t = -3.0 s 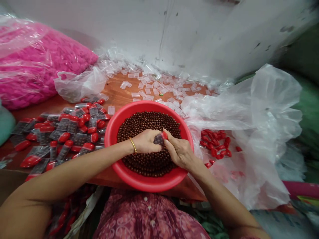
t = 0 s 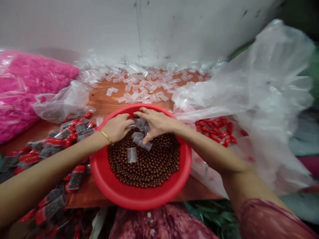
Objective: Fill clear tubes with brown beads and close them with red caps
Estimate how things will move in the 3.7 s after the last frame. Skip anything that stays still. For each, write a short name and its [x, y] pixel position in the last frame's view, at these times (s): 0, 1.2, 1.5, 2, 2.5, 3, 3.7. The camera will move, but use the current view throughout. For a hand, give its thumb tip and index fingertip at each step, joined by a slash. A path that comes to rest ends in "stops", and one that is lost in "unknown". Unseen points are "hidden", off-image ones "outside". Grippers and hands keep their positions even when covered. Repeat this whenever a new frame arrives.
clear plastic tube: hidden [140, 162] [147, 156] [158, 146] [157, 149] [156, 150] [154, 149]
red cap: hidden [218, 131] [209, 136] [192, 138] [163, 141] [164, 139] [158, 143]
left hand: [131, 127]/[135, 125] [139, 169]/[140, 165] [150, 161]/[150, 159] [161, 154]/[160, 146] [164, 161]/[163, 147] [162, 161]/[160, 153] [163, 159]/[160, 153]
right hand: [143, 144]/[132, 114] [214, 131]/[216, 129] [206, 142]/[205, 135] [191, 143]/[187, 137] [165, 147]/[157, 139] [161, 148]/[159, 140] [161, 147]/[151, 138]

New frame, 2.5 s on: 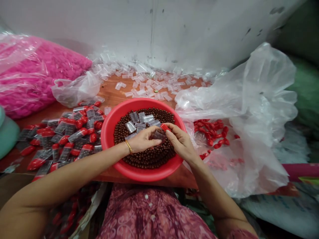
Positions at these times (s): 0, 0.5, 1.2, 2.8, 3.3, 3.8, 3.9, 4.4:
red cap: hidden hidden hidden hidden hidden [220, 135] [218, 135] [209, 138]
right hand: [166, 131]/[160, 126] [163, 132]/[162, 127] [164, 131]/[155, 125] [204, 126]/[197, 122] [211, 142]/[206, 141] [214, 137]/[222, 138] [212, 137]/[219, 138] [202, 139]/[207, 140]

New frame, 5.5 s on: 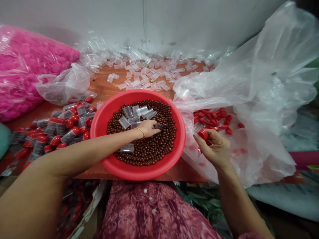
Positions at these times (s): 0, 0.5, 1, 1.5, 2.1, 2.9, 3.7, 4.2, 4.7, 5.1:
clear plastic tube: [159, 126] [155, 129] [155, 129] [155, 127] [153, 136] [153, 139] hidden hidden hidden hidden
red cap: [203, 135] [192, 129] [159, 121] [167, 121] [157, 132] [156, 139] hidden hidden hidden hidden
clear plastic tube: [127, 148] [127, 148] [127, 148] [127, 148] [127, 148] [127, 148] [127, 148] [125, 150] [152, 142] [157, 135]
red cap: hidden hidden hidden hidden hidden hidden [212, 126] [211, 120] [163, 127] [163, 127]
left hand: [159, 131]/[157, 131] [158, 135]/[157, 129] [158, 137]/[159, 131] [156, 137]/[158, 132] [154, 143]/[153, 141] [152, 145]/[152, 147] unknown
right hand: [195, 135]/[199, 138] [193, 127]/[182, 125] [163, 124]/[156, 116] [167, 126]/[162, 116] [159, 137]/[151, 125] [161, 112]/[141, 108] [209, 127]/[210, 128] [207, 124]/[209, 121] [163, 133]/[160, 126] [161, 134]/[157, 128]

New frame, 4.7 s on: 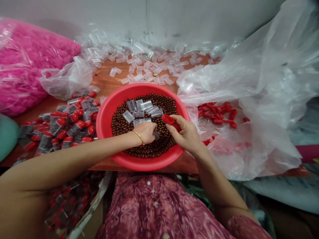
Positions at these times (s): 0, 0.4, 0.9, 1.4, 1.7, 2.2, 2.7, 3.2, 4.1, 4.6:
clear plastic tube: [156, 135] [161, 128] [162, 124] [157, 124] [162, 116] [159, 117] [161, 124] [159, 114] [160, 118] [172, 135]
red cap: [168, 119] [167, 120] [173, 120] [185, 113] [185, 113] [176, 111] [166, 116] [167, 110] [159, 114] [167, 136]
left hand: [154, 134]/[154, 132] [159, 129]/[160, 129] [163, 127]/[163, 127] [159, 126]/[157, 130] [163, 119]/[163, 116] [163, 126]/[161, 119] [164, 134]/[163, 128] [161, 122]/[158, 118] [161, 124]/[158, 121] [163, 145]/[164, 137]
right hand: [167, 125]/[165, 119] [166, 126]/[162, 121] [167, 122]/[164, 121] [182, 116]/[173, 113] [187, 114]/[175, 113] [175, 116]/[172, 114] [160, 123]/[160, 119] [173, 105]/[167, 114] [163, 124]/[155, 105] [167, 112]/[155, 112]

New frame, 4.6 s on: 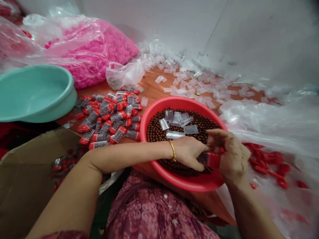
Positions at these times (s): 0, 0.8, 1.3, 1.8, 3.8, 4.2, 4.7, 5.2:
clear plastic tube: [203, 159] [147, 103] hidden hidden hidden hidden hidden hidden
red cap: [213, 160] [154, 101] hidden hidden hidden hidden hidden hidden
clear plastic tube: hidden hidden [178, 133] [175, 132] [196, 136] [206, 132] [202, 132] [199, 126]
red cap: hidden hidden hidden [279, 158] [236, 133] [231, 134] [214, 131] [193, 145]
left hand: [203, 167]/[203, 158] [159, 109]/[151, 105] [161, 118]/[158, 116] [174, 136]/[174, 134] [196, 145]/[195, 143] [213, 142]/[203, 133] [209, 148]/[202, 138] [201, 131]/[204, 123]
right hand: [227, 137]/[206, 131] [244, 143]/[226, 140] [252, 156]/[253, 154] [271, 155]/[263, 156] [235, 129]/[222, 132] [224, 131]/[221, 133] [217, 132]/[208, 130] [193, 148]/[193, 145]

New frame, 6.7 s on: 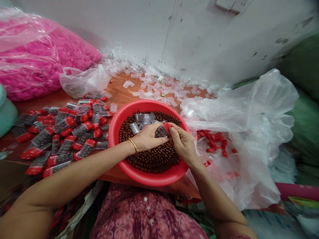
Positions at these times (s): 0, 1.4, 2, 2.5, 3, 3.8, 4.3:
clear plastic tube: hidden [135, 127] [146, 128] [156, 133] [164, 138] [160, 124] [160, 126]
red cap: hidden hidden [214, 138] [191, 136] [192, 134] [164, 140] [181, 117]
right hand: [170, 129]/[162, 125] [208, 128]/[201, 124] [211, 140]/[211, 139] [188, 136]/[187, 135] [189, 135]/[187, 134] [163, 146]/[165, 143] [170, 120]/[174, 126]

